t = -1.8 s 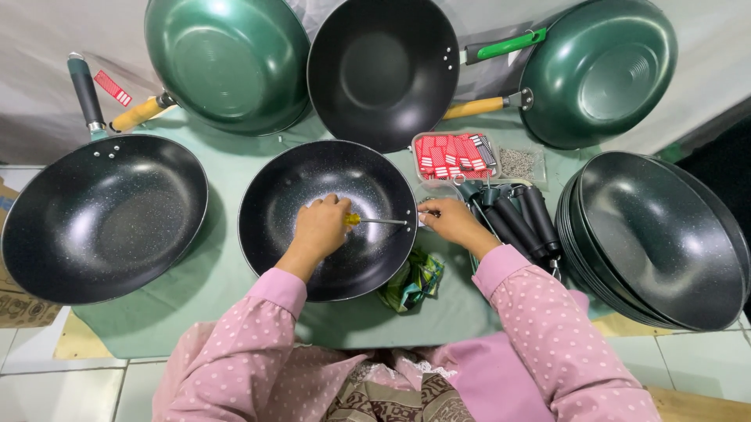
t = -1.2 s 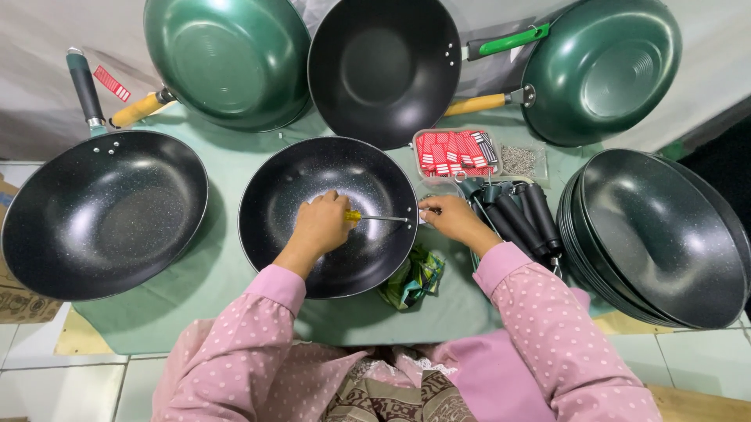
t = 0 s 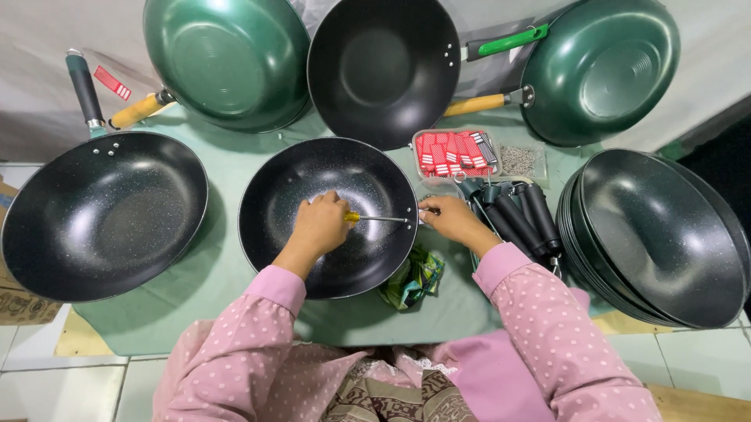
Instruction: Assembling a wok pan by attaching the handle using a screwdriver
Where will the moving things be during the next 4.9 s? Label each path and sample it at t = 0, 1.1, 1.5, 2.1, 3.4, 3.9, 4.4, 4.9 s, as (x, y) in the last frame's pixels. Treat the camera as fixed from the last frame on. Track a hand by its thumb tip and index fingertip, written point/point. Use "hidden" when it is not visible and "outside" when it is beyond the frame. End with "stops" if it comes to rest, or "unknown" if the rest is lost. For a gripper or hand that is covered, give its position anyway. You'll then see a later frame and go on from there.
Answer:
black speckled wok with metal handle bracket: (327, 218) (328, 217) (329, 216) (330, 217) (343, 221) (336, 222) (329, 223) (329, 223)
right hand: (421, 213)/(418, 206) (428, 220)/(424, 234) (419, 219)/(414, 226) (402, 230)/(406, 228) (418, 218)/(418, 209) (411, 228)/(412, 215) (407, 234)/(407, 222) (406, 232)/(403, 223)

